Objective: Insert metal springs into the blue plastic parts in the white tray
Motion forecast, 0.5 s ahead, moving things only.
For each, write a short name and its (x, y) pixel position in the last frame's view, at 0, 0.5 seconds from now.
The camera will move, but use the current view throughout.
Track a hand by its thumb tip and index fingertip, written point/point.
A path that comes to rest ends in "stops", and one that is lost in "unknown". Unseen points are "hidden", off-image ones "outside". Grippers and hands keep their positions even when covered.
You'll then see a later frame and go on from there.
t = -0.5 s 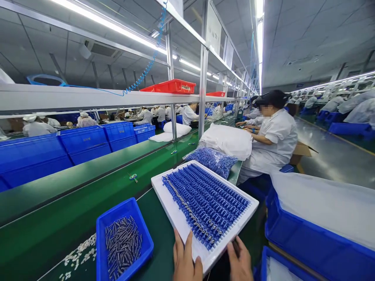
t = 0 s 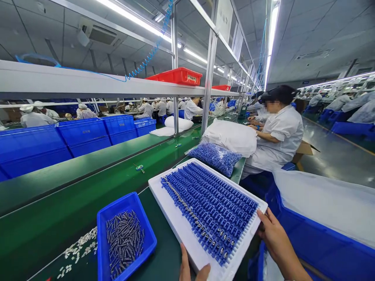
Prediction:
right hand: (255, 209)/(255, 203) (245, 179)/(241, 182)

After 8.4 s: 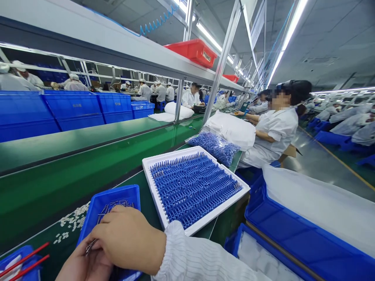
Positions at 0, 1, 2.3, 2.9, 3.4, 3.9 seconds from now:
handful of metal springs: (91, 246) (118, 264) hidden (146, 269) (147, 256) (145, 251)
metal spring: hidden hidden (166, 243) (176, 228) stops
left hand: (101, 231)/(95, 220) (135, 234)/(130, 252) (155, 245)/(161, 274) (152, 244)/(154, 258) (148, 241)/(156, 251) (147, 238)/(154, 251)
right hand: (99, 247)/(95, 242) (183, 224)/(177, 231) (167, 228)/(170, 238) (181, 221)/(178, 225) (182, 222)/(179, 228) (175, 228)/(175, 228)

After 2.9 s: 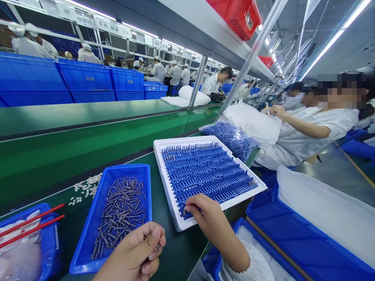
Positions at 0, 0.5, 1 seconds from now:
handful of metal springs: (156, 247) (158, 235) (157, 230)
left hand: (165, 225)/(164, 238) (161, 221)/(166, 231) (161, 218)/(165, 231)
right hand: (191, 205)/(187, 209) (192, 207)/(188, 212) (188, 213)/(184, 212)

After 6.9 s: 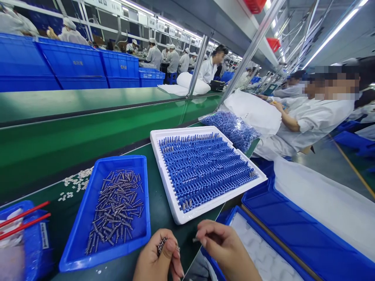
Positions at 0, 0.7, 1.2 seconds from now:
handful of metal springs: (162, 246) (171, 243) (170, 242)
metal spring: (196, 240) (195, 199) (194, 201)
left hand: (178, 234)/(177, 254) (184, 232)/(186, 241) (183, 230)/(185, 233)
right hand: (197, 240)/(198, 240) (203, 198)/(196, 201) (200, 198)/(195, 205)

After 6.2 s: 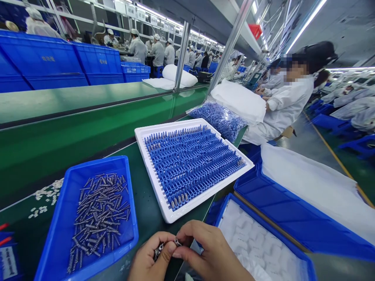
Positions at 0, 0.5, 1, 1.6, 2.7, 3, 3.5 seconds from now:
metal spring: (178, 243) (178, 243) (197, 224) (189, 194) stops
left hand: (178, 237)/(178, 245) (180, 241)/(180, 241) (174, 237)/(179, 246) (172, 232)/(178, 233) (171, 232)/(177, 231) stops
right hand: (176, 249)/(180, 247) (191, 248)/(184, 250) (206, 225)/(200, 230) (201, 192)/(189, 195) (195, 197)/(188, 195) (187, 217)/(188, 191) (191, 210)/(188, 194)

